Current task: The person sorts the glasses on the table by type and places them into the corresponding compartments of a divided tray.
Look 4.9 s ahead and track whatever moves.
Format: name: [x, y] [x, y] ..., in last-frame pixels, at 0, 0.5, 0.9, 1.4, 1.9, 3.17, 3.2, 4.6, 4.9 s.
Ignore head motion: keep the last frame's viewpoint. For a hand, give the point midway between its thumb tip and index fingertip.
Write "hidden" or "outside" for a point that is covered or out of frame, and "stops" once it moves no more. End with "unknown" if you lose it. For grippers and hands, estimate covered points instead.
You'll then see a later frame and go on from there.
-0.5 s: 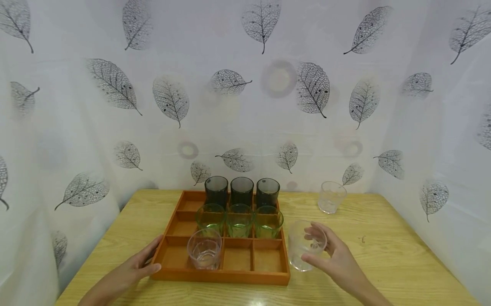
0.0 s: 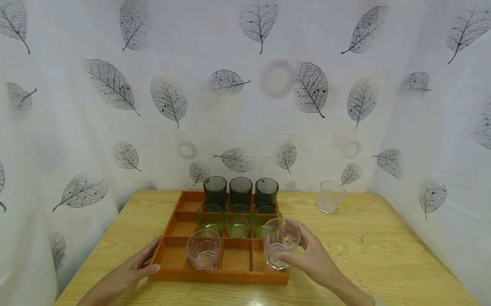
clear drinking glass: [280, 243] [259, 242] [244, 243] [240, 244] [239, 247] stops
right hand: [281, 237] [258, 236] [243, 236] [238, 239] [239, 243] [260, 237] [262, 237] [330, 221] [336, 219]

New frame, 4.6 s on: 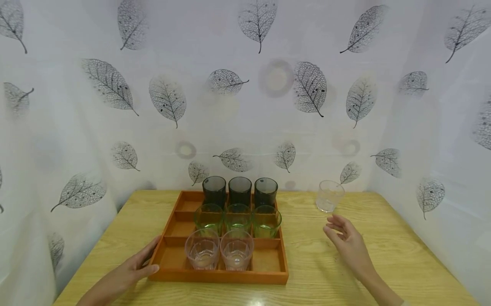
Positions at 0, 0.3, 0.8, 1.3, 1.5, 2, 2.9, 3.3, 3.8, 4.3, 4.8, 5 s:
clear drinking glass: [329, 196] [329, 196] [329, 196] [329, 196] [329, 196] [329, 196] [329, 196] [329, 197] [331, 203] [327, 213] [320, 227] [320, 231]
right hand: [329, 221] [335, 218] [344, 213] [348, 207] [347, 204] [342, 197] [333, 190] [334, 190] [337, 195] [332, 205] [324, 218] [323, 224]

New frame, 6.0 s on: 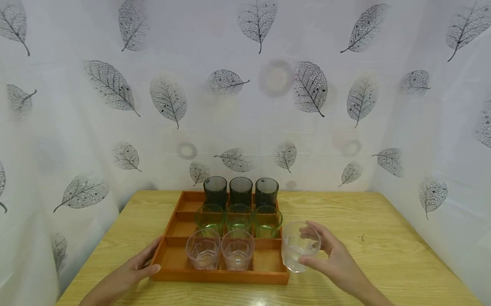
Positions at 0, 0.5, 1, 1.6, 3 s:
clear drinking glass: [299, 247] [284, 243] [274, 243] [273, 245] [271, 251]
right hand: [301, 238] [286, 235] [275, 237] [274, 239] [277, 243]

